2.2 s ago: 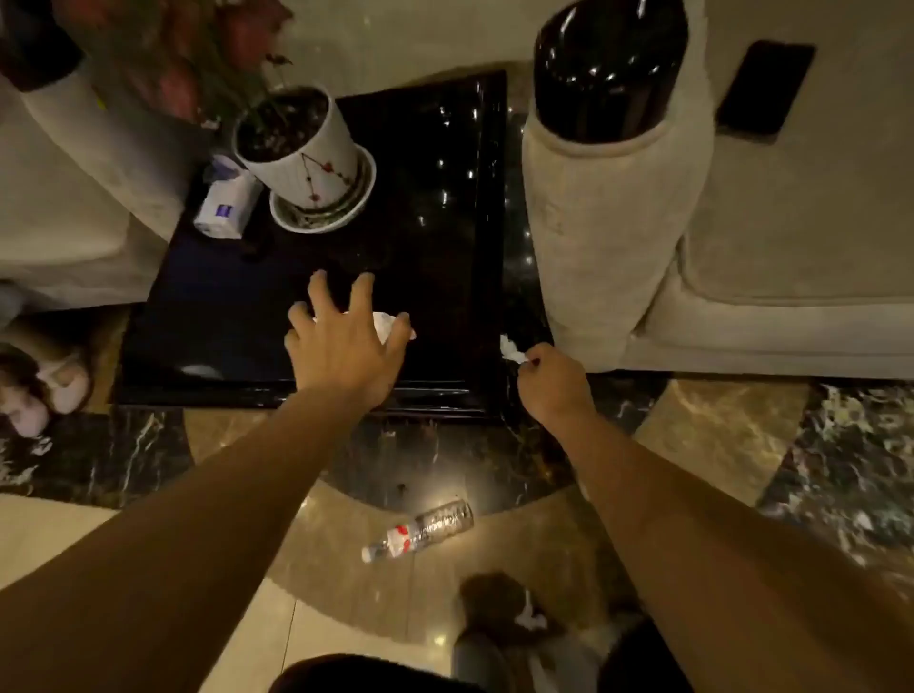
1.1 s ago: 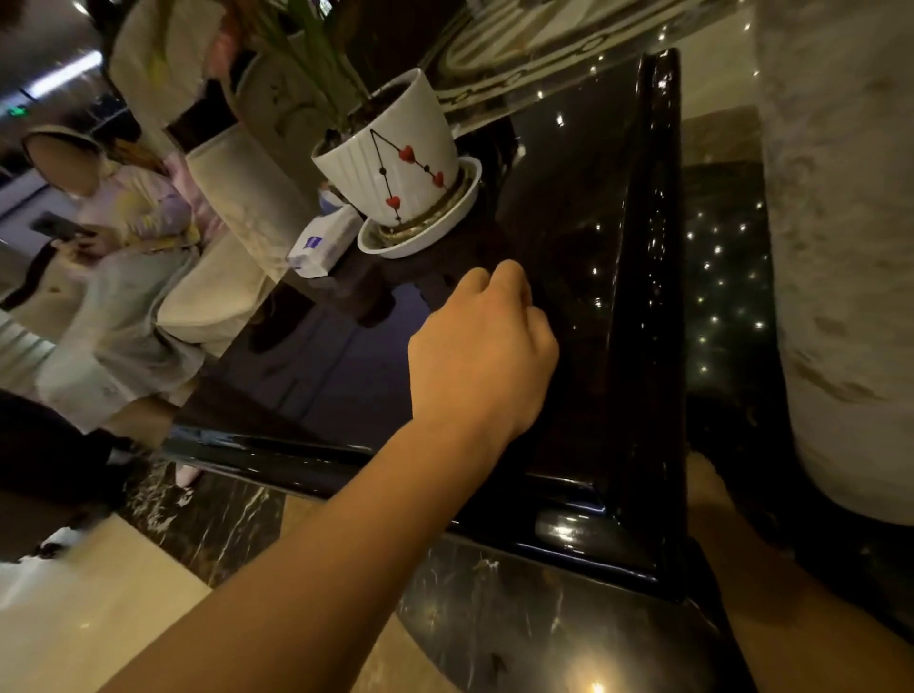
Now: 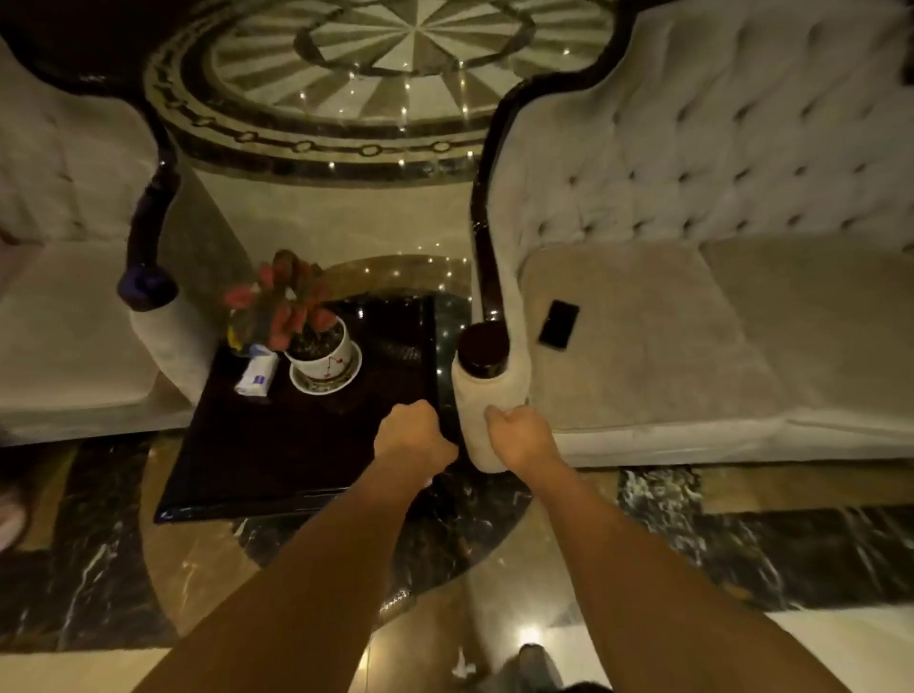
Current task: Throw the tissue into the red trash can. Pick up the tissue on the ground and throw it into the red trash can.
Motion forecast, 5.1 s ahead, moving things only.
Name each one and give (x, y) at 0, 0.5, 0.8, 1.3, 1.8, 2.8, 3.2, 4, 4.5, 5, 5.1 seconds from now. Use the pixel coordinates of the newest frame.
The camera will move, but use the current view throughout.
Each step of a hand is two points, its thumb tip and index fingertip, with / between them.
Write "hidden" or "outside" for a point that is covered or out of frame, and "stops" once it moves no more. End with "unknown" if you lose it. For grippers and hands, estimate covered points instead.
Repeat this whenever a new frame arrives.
left hand: (459, 447)/(437, 446) (899, 500)/(894, 520) outside unknown
right hand: (491, 406)/(492, 434) outside unknown

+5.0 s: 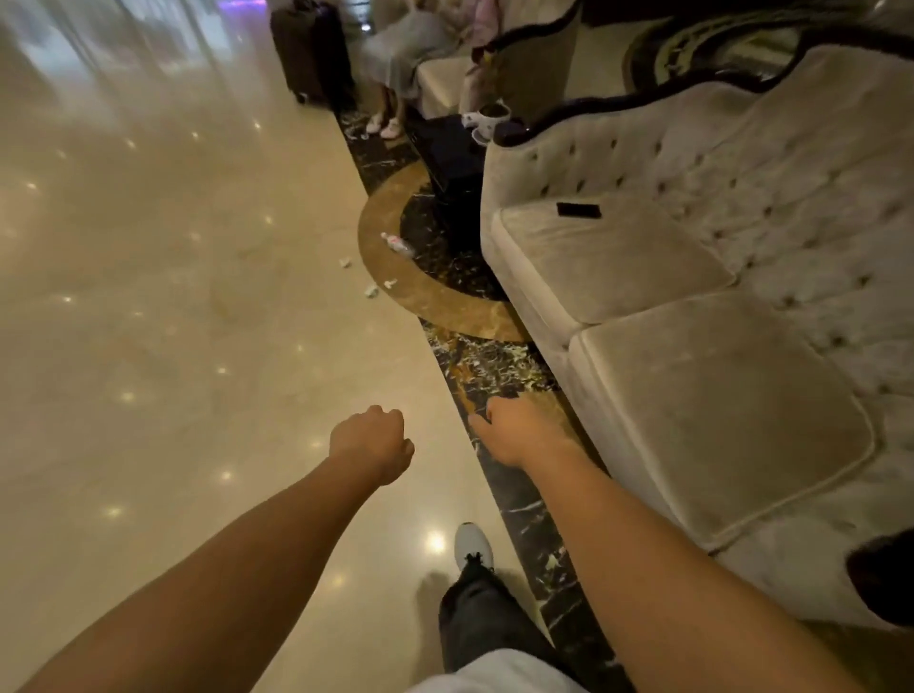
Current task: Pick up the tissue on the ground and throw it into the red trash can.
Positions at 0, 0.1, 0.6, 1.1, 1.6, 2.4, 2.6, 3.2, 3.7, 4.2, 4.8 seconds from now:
crumpled white tissue: (371, 291) (371, 291) (371, 291) (371, 291) (371, 291) (377, 286) (369, 259) hidden hidden hidden hidden
left hand: (408, 435)/(390, 428) (400, 383)/(382, 381) (365, 242)/(357, 246) (349, 175)/(345, 180) (359, 204)/(357, 207) (374, 283)/(378, 284) (367, 256)/(368, 259) (337, 101)/(331, 108) (332, 39)/(329, 47) (375, 72)/(357, 75) (474, 486)/(468, 464)
right hand: (472, 413)/(493, 422) (462, 352)/(483, 364) (406, 208)/(415, 216) (384, 152)/(389, 159) (382, 194)/(385, 196) (388, 277)/(386, 277) (381, 245)/(382, 243) (360, 99)/(363, 98) (349, 17)/(360, 40) (388, 80)/(393, 100) (478, 546)/(410, 573)

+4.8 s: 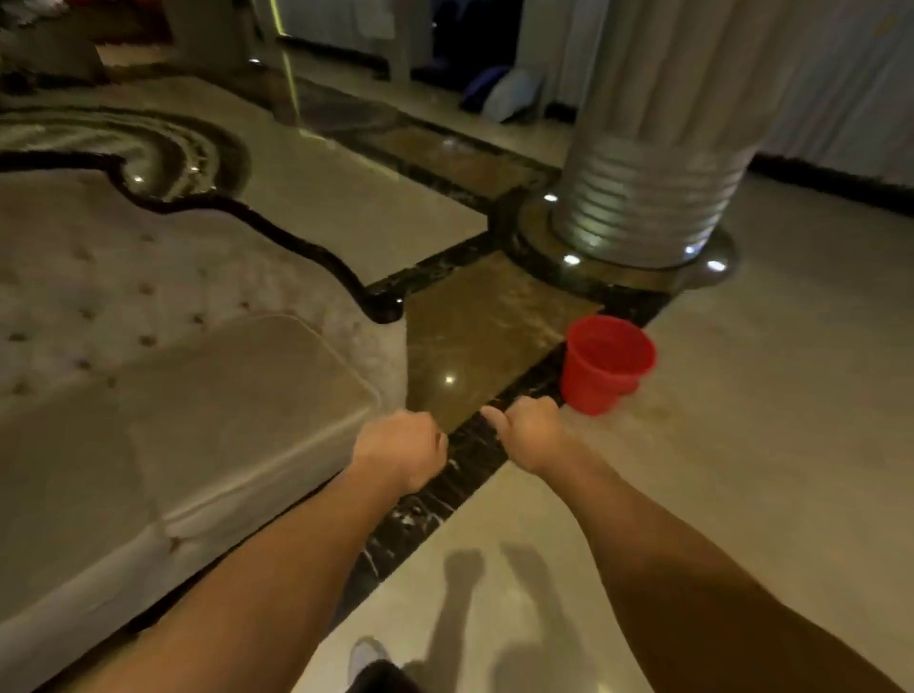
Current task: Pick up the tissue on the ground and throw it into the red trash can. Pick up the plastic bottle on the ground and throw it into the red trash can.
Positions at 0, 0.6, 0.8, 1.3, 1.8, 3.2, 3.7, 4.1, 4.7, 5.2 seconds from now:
left hand: (445, 430)/(427, 450) (583, 293)/(574, 302) (592, 282)/(590, 287) (625, 263)/(623, 267) (625, 272)/(618, 262) (344, 425)/(353, 439) outside outside unknown
right hand: (482, 404)/(514, 441) (667, 303)/(662, 313) (664, 297)/(658, 298) (660, 254)/(664, 260) (663, 264)/(673, 267) (346, 371)/(355, 374) outside outside unknown

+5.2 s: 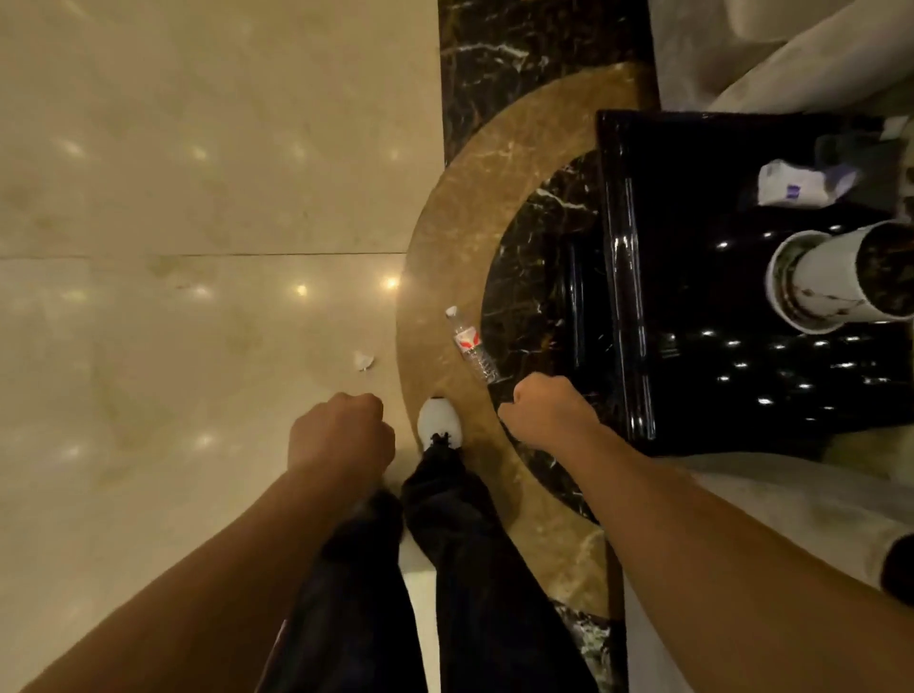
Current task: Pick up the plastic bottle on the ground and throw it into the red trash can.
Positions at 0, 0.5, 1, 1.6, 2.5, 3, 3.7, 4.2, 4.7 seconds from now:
crumpled white tissue: (364, 361) (364, 361) (377, 346) (405, 311) hidden hidden hidden hidden hidden
clear plastic bottle with red and white label: (473, 346) (473, 346) (457, 347) (472, 269) hidden hidden hidden hidden outside
left hand: (375, 416)/(364, 434) (375, 389)/(377, 368) (380, 371)/(380, 361) (402, 308)/(411, 323) outside unknown
right hand: (509, 402)/(523, 417) (458, 361)/(476, 346) (450, 369)/(468, 337) (448, 296)/(492, 253) unknown

